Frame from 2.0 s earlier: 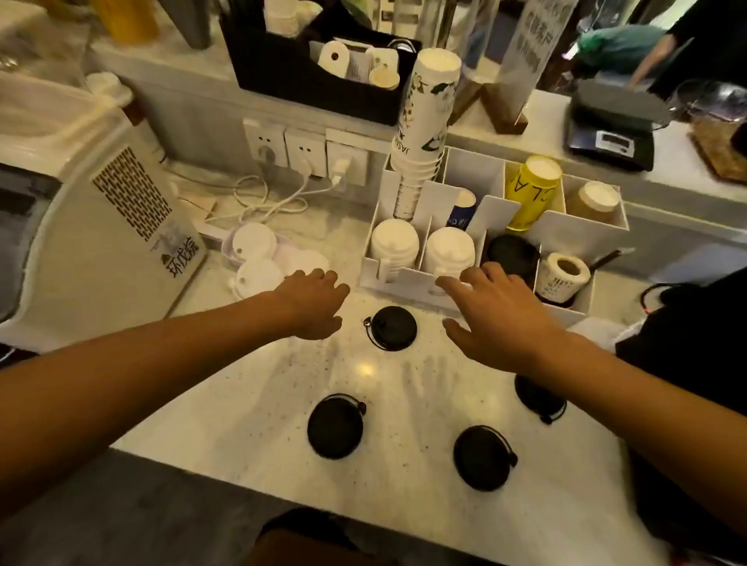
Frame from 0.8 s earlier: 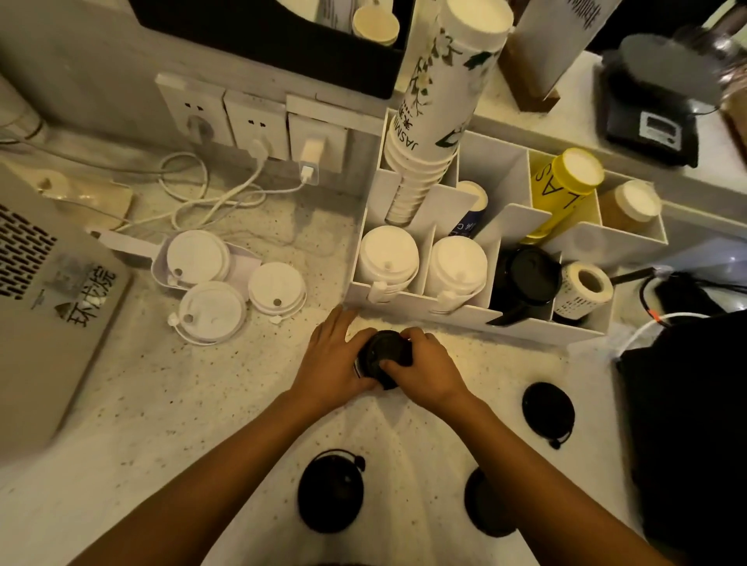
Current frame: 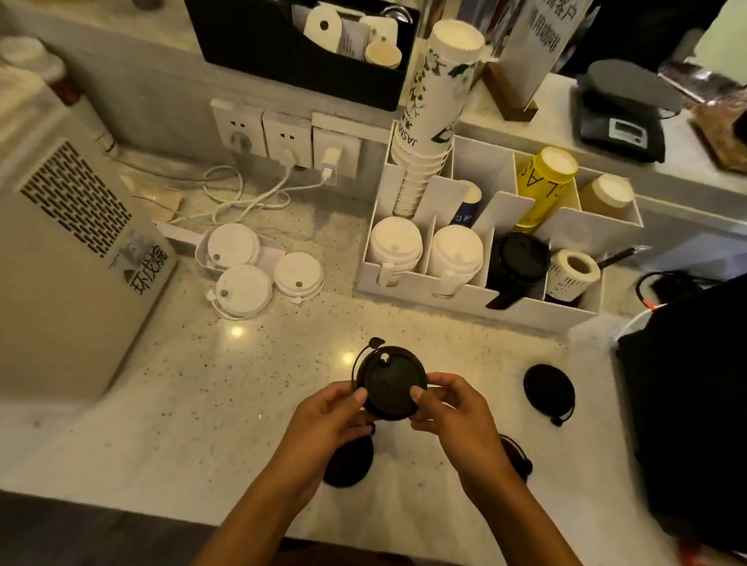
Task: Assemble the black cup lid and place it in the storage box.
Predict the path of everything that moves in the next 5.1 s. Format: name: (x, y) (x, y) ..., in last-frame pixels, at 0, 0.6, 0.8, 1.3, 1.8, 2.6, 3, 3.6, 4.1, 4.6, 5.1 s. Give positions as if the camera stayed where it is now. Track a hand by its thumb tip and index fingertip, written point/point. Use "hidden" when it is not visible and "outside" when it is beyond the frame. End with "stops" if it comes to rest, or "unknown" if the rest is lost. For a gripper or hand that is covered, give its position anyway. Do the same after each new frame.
black cup lid: (391, 383) (393, 425) (412, 437) (419, 448) (414, 453) (377, 438) (374, 435) (374, 435) (381, 432) stops
black cup lid: (348, 459) (348, 459) (348, 459) (348, 447) (369, 437) hidden hidden hidden hidden hidden hidden
left hand: (365, 396)/(376, 391) (367, 425)/(383, 424) (368, 441)/(376, 438) (347, 484)/(348, 409) (381, 468)/(350, 418) (373, 464)/(348, 412) (372, 461)/(345, 409) (366, 467)/(345, 410) (374, 436)/(376, 398) (370, 435)/(362, 393) (366, 424)/(354, 401)
right hand: (416, 387)/(422, 376) (372, 462)/(409, 397) (392, 465)/(432, 416) (398, 472)/(439, 427) (390, 477)/(431, 431) (360, 463)/(397, 415) (361, 458)/(395, 414) (359, 464)/(401, 417) (383, 430)/(392, 393) (387, 431)/(405, 399) (394, 419)/(401, 411)

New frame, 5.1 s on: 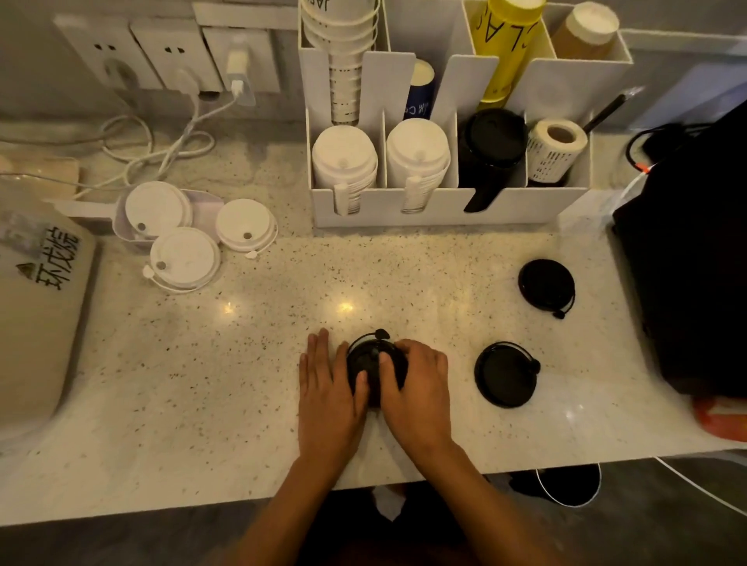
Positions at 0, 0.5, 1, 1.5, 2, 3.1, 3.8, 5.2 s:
black cup lid: (377, 371) (374, 418) (362, 441) (371, 441) (377, 439) (614, 435) (622, 421) (540, 402)
left hand: (358, 367)/(342, 347) (373, 394)/(379, 379) (353, 411)/(370, 396) (379, 472)/(375, 427) (394, 493)/(377, 440) (593, 430)/(589, 418) (530, 412)/(520, 339) (552, 425)/(515, 355)
right hand: (385, 355)/(391, 345) (387, 393)/(382, 381) (376, 401)/(365, 417) (407, 361)/(391, 419) (418, 357)/(390, 403) (634, 420)/(603, 405) (635, 414)/(620, 398) (535, 437)/(544, 372)

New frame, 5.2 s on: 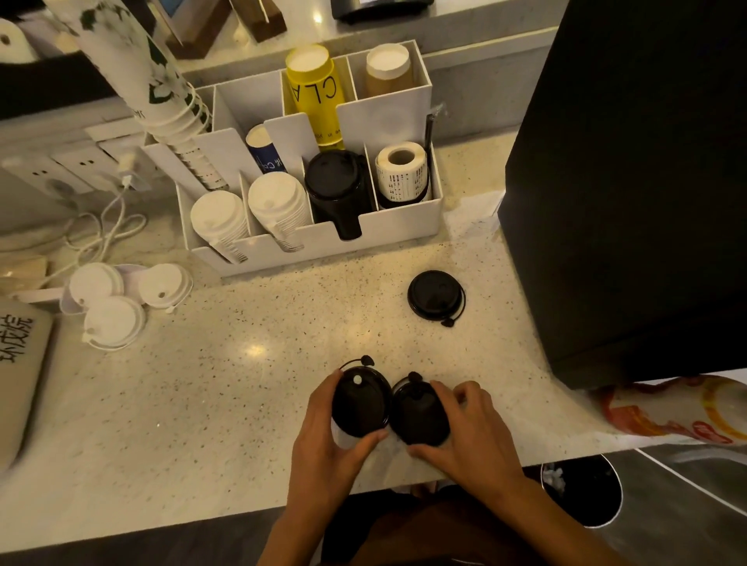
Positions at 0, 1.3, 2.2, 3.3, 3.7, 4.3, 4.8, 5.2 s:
black cup lid: (362, 400) (412, 425) (415, 414) (413, 406) (411, 410) (406, 425) (385, 425) (378, 428)
left hand: (391, 437)/(344, 372) (387, 426)/(378, 404) (393, 402)/(387, 391) (397, 390)/(386, 388) (409, 385)/(415, 386) (406, 375)/(401, 413) (363, 373)/(382, 407) (340, 374)/(369, 414)
right hand: (407, 450)/(431, 383) (432, 427)/(431, 392) (407, 447)/(431, 390) (411, 436)/(423, 370) (410, 447)/(415, 381) (414, 378)/(401, 401) (382, 381)/(384, 411) (380, 381)/(382, 414)

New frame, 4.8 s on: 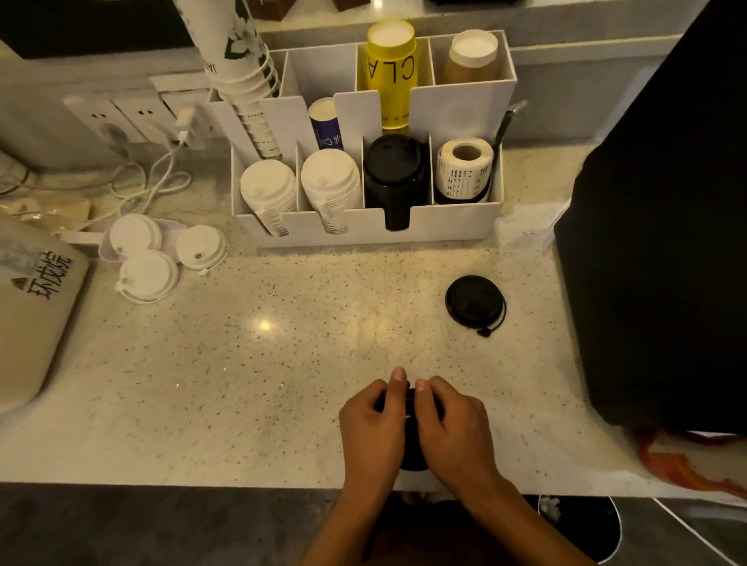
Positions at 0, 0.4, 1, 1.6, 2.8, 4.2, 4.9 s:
black cup lid: (411, 427) (402, 428) (418, 426) (421, 409) (415, 424) (367, 383) (354, 333)
left hand: (398, 370)/(413, 408) (374, 367)/(400, 413) (417, 426)/(419, 406) (434, 445)/(416, 401) (397, 402)/(405, 392) (351, 379)/(349, 367) (330, 343)/(323, 313)
right hand: (418, 382)/(414, 412) (416, 381)/(411, 416) (455, 372)/(423, 394) (467, 363)/(434, 385) (412, 397)/(402, 396) (357, 411)/(381, 347) (350, 361)/(373, 307)

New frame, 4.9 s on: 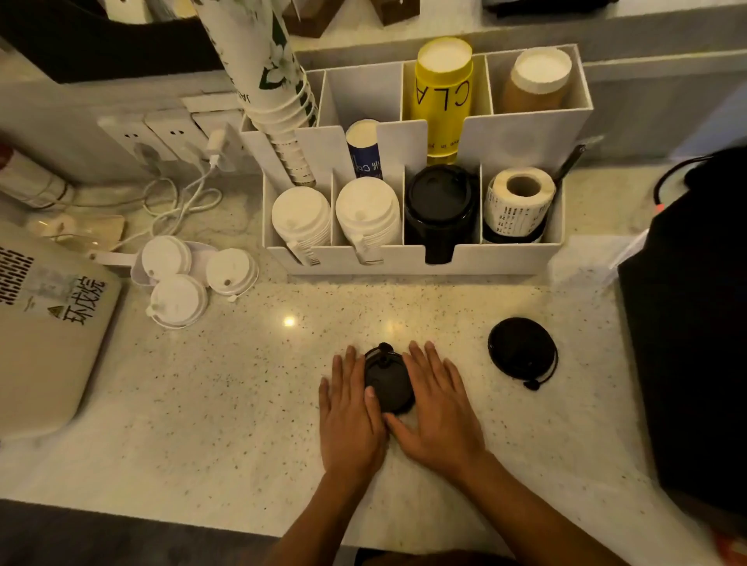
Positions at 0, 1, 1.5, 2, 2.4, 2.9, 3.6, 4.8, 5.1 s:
black cup lid: (522, 348) (522, 348) (520, 347) (481, 377) (465, 423) (447, 430) (390, 445) (390, 381) (390, 382)
left hand: (362, 388)/(354, 352) (365, 386)/(353, 353) (357, 388)/(346, 356) (375, 461)/(356, 428) (466, 492)/(430, 426) (441, 478)/(441, 452) (376, 460)/(381, 440) (363, 383)/(356, 370) (363, 390)/(348, 366)
right hand: (382, 408)/(408, 348) (436, 411)/(447, 363) (507, 364)/(530, 305) (474, 386)/(496, 352) (493, 422)/(463, 406) (482, 424)/(434, 428) (375, 504)/(411, 404) (372, 409)/(409, 355) (370, 413)/(407, 357)

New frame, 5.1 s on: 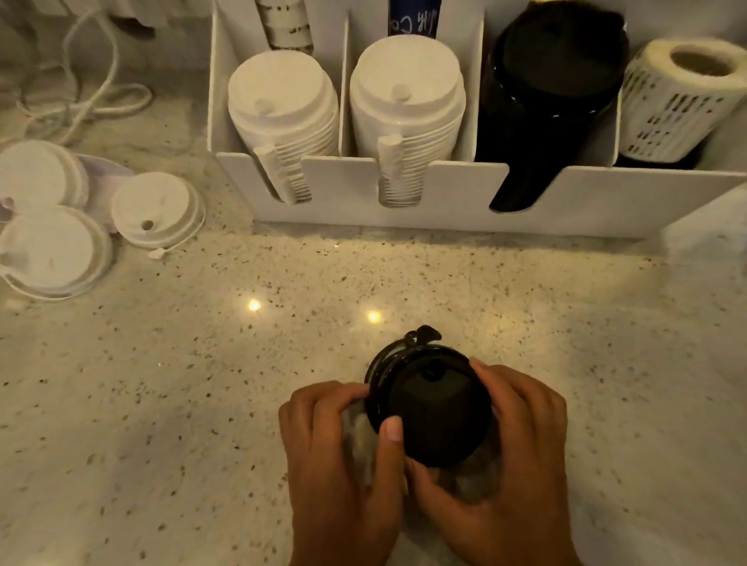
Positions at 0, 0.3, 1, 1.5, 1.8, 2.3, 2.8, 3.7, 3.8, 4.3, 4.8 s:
black cup lid: (431, 405) (422, 403) (412, 393) (423, 400) (425, 401) (432, 389) (431, 386) (429, 350) (428, 352) (426, 361) (417, 365)
left hand: (389, 422)/(362, 378) (392, 416)/(366, 360) (391, 376)/(373, 330) (377, 312)/(377, 272) (379, 316)/(387, 272) (392, 318)/(403, 290) (399, 331)/(407, 302) (409, 308)/(415, 266) (405, 296)/(411, 262) (396, 296)/(406, 321) (398, 304)/(410, 323)
right hand: (399, 464)/(464, 362) (396, 452)/(455, 364) (467, 352)/(498, 295) (439, 291)/(463, 248) (451, 293)/(460, 252) (466, 293)/(458, 254) (459, 318)/(461, 282) (446, 295)/(435, 306) (449, 297)/(441, 301) (452, 303)/(429, 347) (442, 311)/(425, 353)

